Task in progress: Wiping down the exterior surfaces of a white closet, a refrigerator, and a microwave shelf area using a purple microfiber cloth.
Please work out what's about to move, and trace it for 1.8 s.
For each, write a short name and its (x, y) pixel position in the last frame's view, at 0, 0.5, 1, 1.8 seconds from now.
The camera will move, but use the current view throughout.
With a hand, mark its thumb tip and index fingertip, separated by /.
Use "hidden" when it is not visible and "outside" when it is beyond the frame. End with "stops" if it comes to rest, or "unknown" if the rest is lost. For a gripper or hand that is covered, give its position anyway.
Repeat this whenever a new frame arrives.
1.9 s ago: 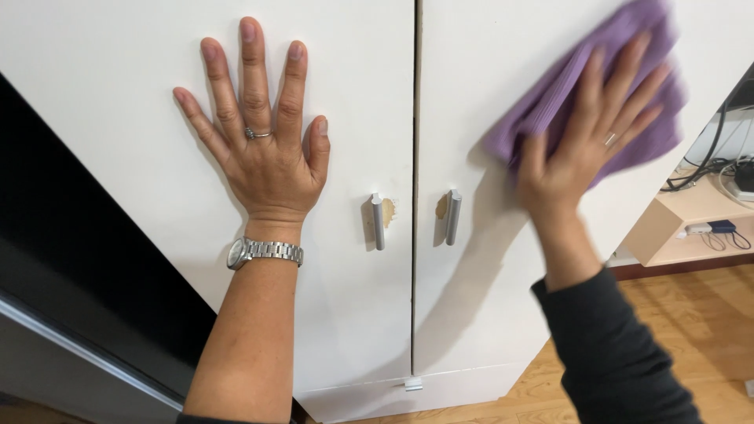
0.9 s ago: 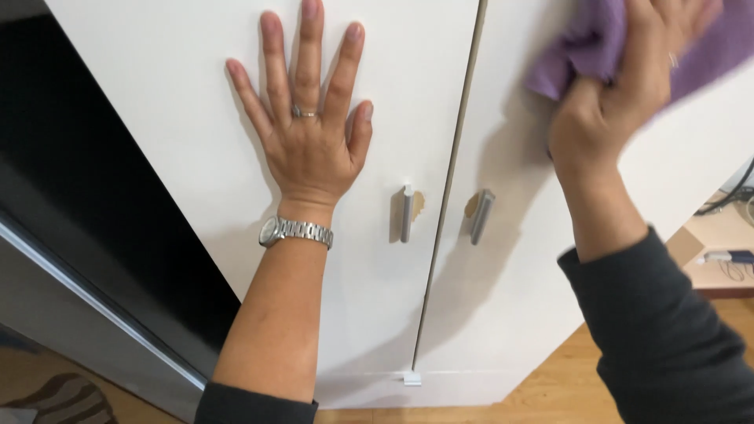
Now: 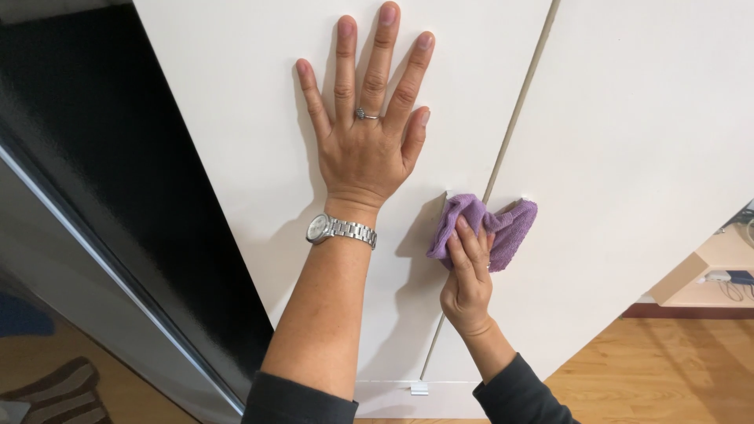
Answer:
purple microfiber cloth: (483, 232) (521, 17) outside (643, 271)
left hand: (425, 103)/(427, 39) (424, 105)/(415, 56) (426, 110)/(419, 40) (432, 109)/(422, 38)
right hand: (468, 260)/(451, 235) (429, 84)/outside (747, 108)/outside (611, 281)/(654, 259)

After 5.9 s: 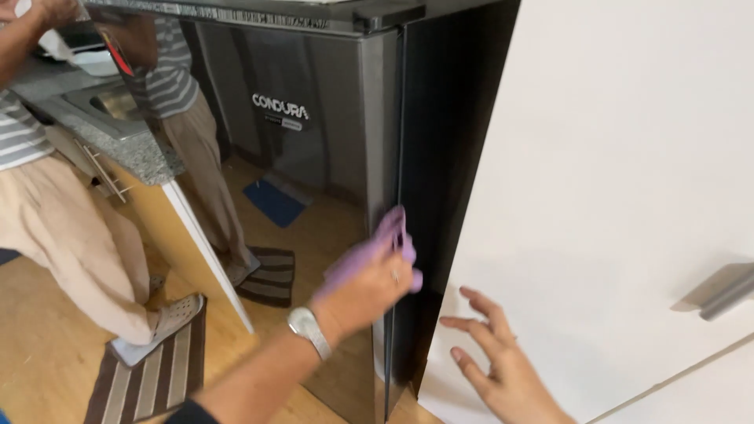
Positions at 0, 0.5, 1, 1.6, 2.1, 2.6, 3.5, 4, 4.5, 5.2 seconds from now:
purple microfiber cloth: (377, 253) outside outside (422, 169) (411, 333) (460, 301) (588, 220) (550, 247) outside outside
left hand: (396, 270)/(402, 276) outside (414, 76)/(395, 1) (372, 67)/(387, 38) (363, 65)/(378, 39) (377, 71)/(384, 38) (385, 57)/(373, 26) (383, 64)/(372, 38) (381, 71)/(361, 59) (670, 182)/(720, 96)

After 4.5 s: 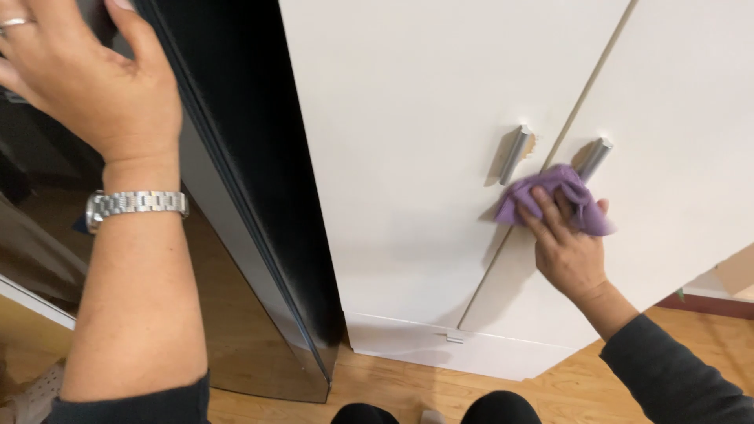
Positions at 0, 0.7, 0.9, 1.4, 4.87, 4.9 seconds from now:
purple microfiber cloth: (554, 201) (683, 204) outside (723, 238) (406, 185) (414, 184)
left hand: (116, 6)/outside (428, 71)/outside (629, 31)/outside (678, 20)/outside unknown
right hand: (543, 232)/(509, 214) (631, 222)/(657, 187) outside (670, 230)/(720, 210) (413, 231)/(385, 207) (425, 218)/(395, 198)

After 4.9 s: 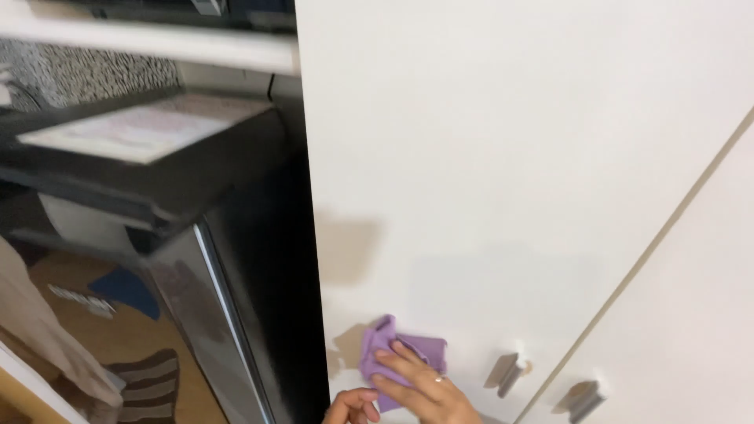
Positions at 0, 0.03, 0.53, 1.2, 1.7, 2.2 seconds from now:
purple microfiber cloth: (401, 359) (409, 365) outside (630, 392) outside outside
right hand: (401, 419)/(377, 377) (414, 409)/(388, 376) outside/(642, 96) outside outside outside

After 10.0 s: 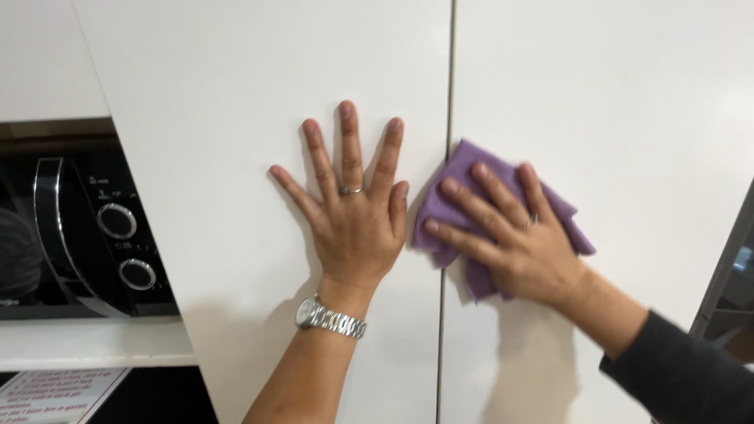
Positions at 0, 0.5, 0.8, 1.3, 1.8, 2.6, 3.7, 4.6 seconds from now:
purple microfiber cloth: (497, 218) (473, 282) (461, 313) (596, 190) (551, 187) (717, 103) hidden (681, 100)
left hand: (406, 178)/(397, 123) (366, 172)/(372, 124) (371, 173)/(382, 125) (386, 178)/(391, 126) (483, 215)/(441, 165) (494, 204)/(470, 158) (455, 213)/(463, 184) (456, 216)/(468, 164)

